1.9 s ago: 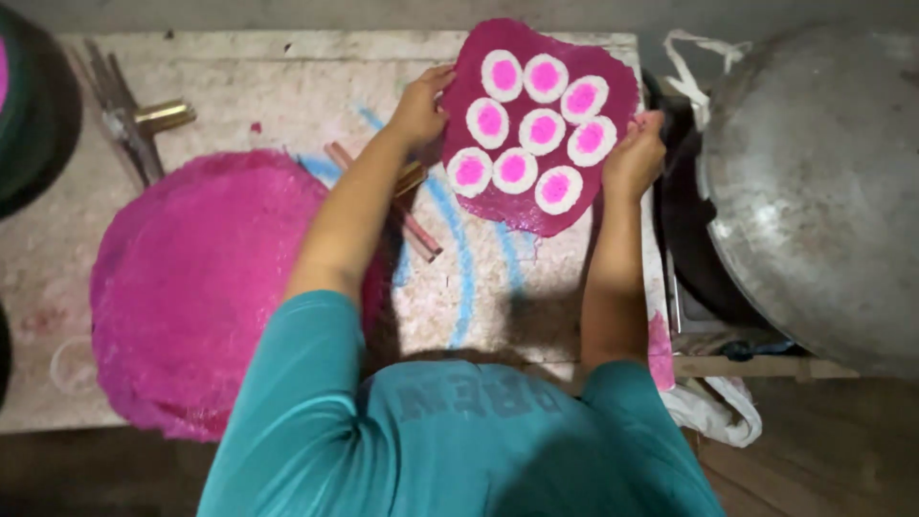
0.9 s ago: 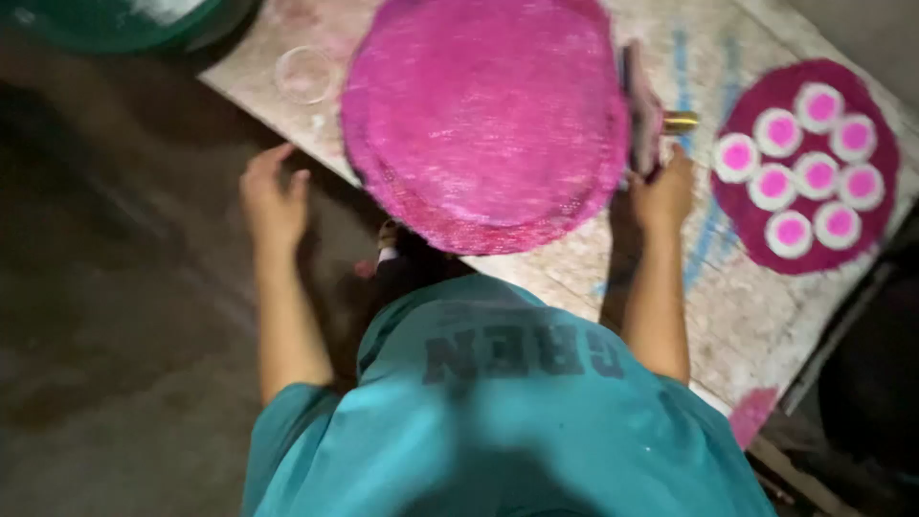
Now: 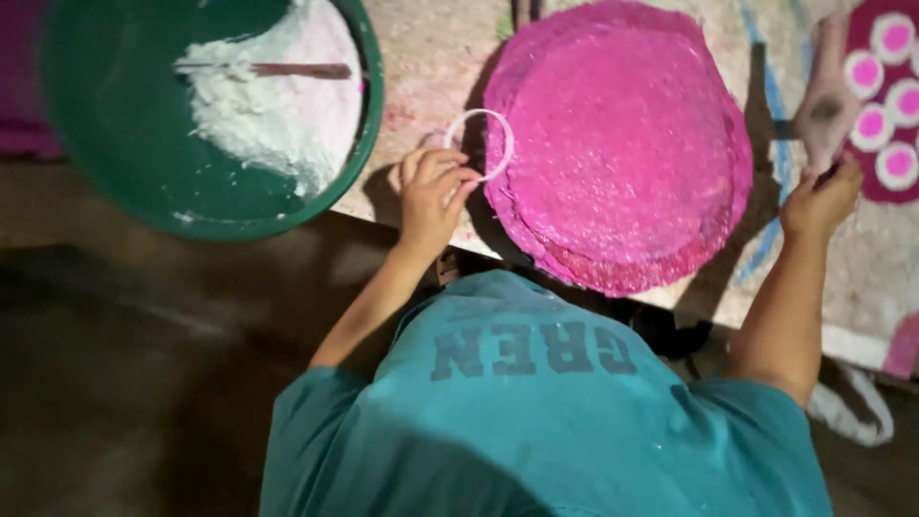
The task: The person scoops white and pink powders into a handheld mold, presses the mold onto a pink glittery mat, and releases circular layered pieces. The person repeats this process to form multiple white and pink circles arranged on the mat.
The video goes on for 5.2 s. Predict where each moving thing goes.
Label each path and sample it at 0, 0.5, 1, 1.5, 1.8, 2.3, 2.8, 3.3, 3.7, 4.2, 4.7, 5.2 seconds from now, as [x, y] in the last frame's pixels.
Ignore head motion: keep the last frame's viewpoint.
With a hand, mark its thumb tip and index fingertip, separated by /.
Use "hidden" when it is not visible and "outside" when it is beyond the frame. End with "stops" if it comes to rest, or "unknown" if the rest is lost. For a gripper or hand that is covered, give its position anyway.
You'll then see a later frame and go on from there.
wooden lever press with brass nozzle: [826, 103] [639, 151] [571, 348] [519, 204] [411, 190] [422, 151] outside outside outside outside outside outside
thin white ring: [478, 145] [473, 121] [468, 98] stops
round glittery pink mat: [615, 144] [615, 144] [615, 144] [615, 144] [615, 144] [587, 148] [535, 73] stops
left hand: [472, 188]/[470, 180] [604, 217]/[618, 189] [527, 333]/[524, 318] [416, 249]/[434, 255] [356, 228]/[373, 222] [366, 211]/[375, 211] [119, 91]/[132, 95] outside outside outside outside outside
right hand: [813, 168]/[836, 146] [673, 235]/[671, 226] [613, 346]/[617, 307] [643, 198]/[650, 180] [598, 293]/[615, 292] [566, 247]/[570, 234] [531, 94]/[549, 75] outside outside outside outside outside

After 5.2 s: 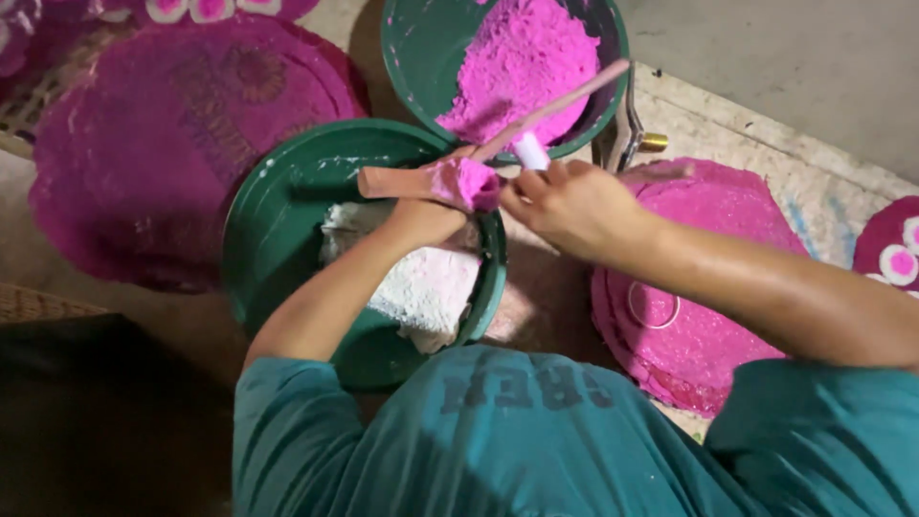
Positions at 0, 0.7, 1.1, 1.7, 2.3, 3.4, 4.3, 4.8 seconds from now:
wooden lever press with brass nozzle: [467, 172] [446, 114] [450, 118] [487, 163] [484, 170] [423, 67] [650, 302] [798, 295]
wooden spatula coated in pink dough: [610, 175] [525, 159] [549, 173] [620, 153] [649, 188] [492, 166] hidden hidden
left hand: [486, 183]/[489, 161] [468, 138]/[459, 115] [483, 122]/[467, 76] [488, 161]/[482, 109] [509, 199]/[510, 166] [428, 86]/[411, 37] [630, 311]/[627, 291] [730, 327]/[757, 284]
right hand: [545, 191]/[529, 173] [560, 206]/[540, 158] [561, 206]/[552, 172] [572, 175]/[571, 167] [566, 202]/[567, 191] [532, 192]/[521, 160] [749, 357]/[790, 329] outside/[802, 312]

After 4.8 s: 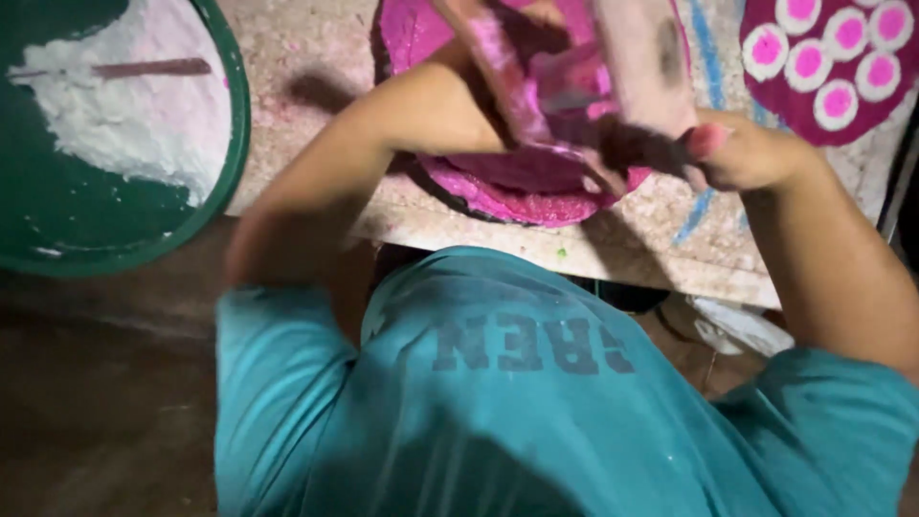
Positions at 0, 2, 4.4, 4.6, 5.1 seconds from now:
wooden lever press with brass nozzle: [589, 86] [582, 81] [558, 63] [572, 55] [547, 61]
left hand: [515, 148]/[548, 80] [442, 17]/[493, 29] outside/[461, 3] unknown
right hand: [709, 148]/[601, 111] [636, 107]/[639, 137] [604, 83]/[613, 134] [611, 74]/[623, 108] [586, 80]/[596, 116]

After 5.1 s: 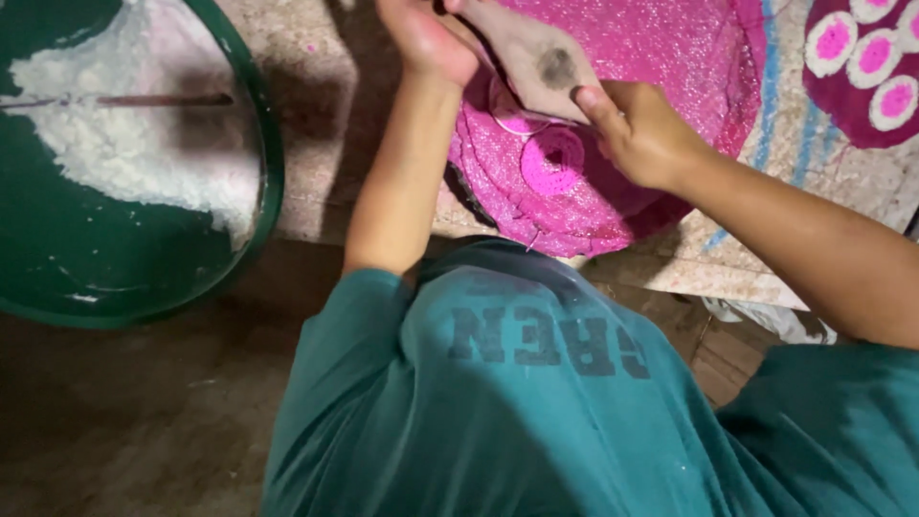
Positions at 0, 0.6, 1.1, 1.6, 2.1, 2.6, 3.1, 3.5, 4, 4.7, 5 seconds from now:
wooden lever press with brass nozzle: [538, 65] [591, 31] [696, 22] [762, 96] [530, 354] [321, 295] outside outside outside outside outside
thin white ring: [517, 108] [515, 95] [507, 84] [544, 15] outside stops
right hand: [582, 91]/[594, 123] [629, 63]/[640, 94] [730, 78]/[673, 99] [757, 186]/[705, 178] [614, 352]/[632, 267] [488, 372]/[517, 307] outside outside outside outside outside

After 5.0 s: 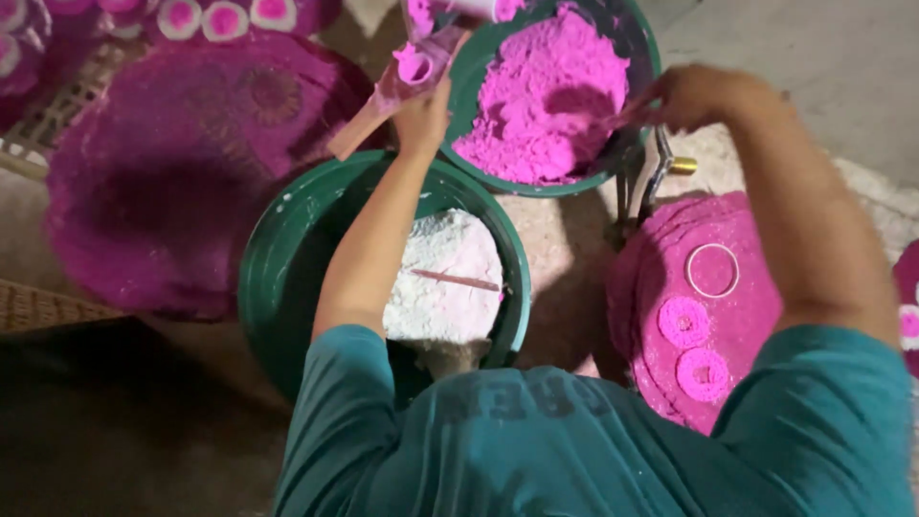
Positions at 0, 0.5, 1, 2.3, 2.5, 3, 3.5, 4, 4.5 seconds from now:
wooden lever press with brass nozzle: [412, 65] [428, 71] [421, 64] [471, 143] [466, 131] [498, 198] [498, 196] [460, 121] [404, 79]
wooden spatula coated in pink dough: [629, 115] [606, 135] [580, 159] [564, 185] [530, 211] [647, 227] [652, 242] [531, 202] [540, 170]
left hand: [447, 78]/[444, 88] [459, 77]/[446, 67] [452, 71]/[440, 60] [493, 149]/[484, 108] [481, 141]/[450, 86] [517, 218]/[516, 186] [517, 210]/[516, 178] [479, 128]/[472, 101] [440, 89]/[427, 80]
right hand: [638, 125]/[629, 121] [577, 171]/[559, 144] [609, 176]/[574, 155] [578, 214]/[569, 173] [562, 239]/[551, 202] [556, 235]/[546, 215] [565, 230]/[564, 214] [557, 224]/[548, 185] [566, 203]/[552, 178]

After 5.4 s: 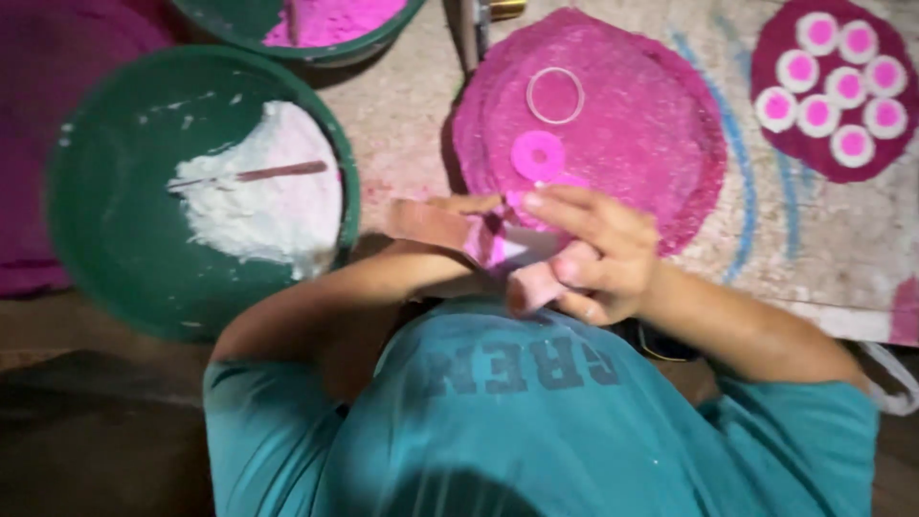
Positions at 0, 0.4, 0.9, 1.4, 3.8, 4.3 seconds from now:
wooden lever press with brass nozzle: [503, 247] [631, 181] [767, 151] [769, 148] [625, 108] [754, 98]
thin white ring: [554, 96] [554, 96] [554, 96] [554, 96] [554, 96] [564, 158]
round glittery pink mat: [589, 136] [589, 136] [612, 116] [626, 141] stops
left hand: [525, 262]/[530, 233] [590, 217]/[592, 198] [491, 118]/[483, 99] [547, 186]/[552, 149] [493, 64]/[536, 64] [569, 161]/[580, 118]
right hand: [549, 279]/[555, 247] [687, 255]/[637, 202] [712, 255]/[721, 198] [703, 239]/[722, 197] [670, 133]/[675, 169] [794, 153]/[712, 147]

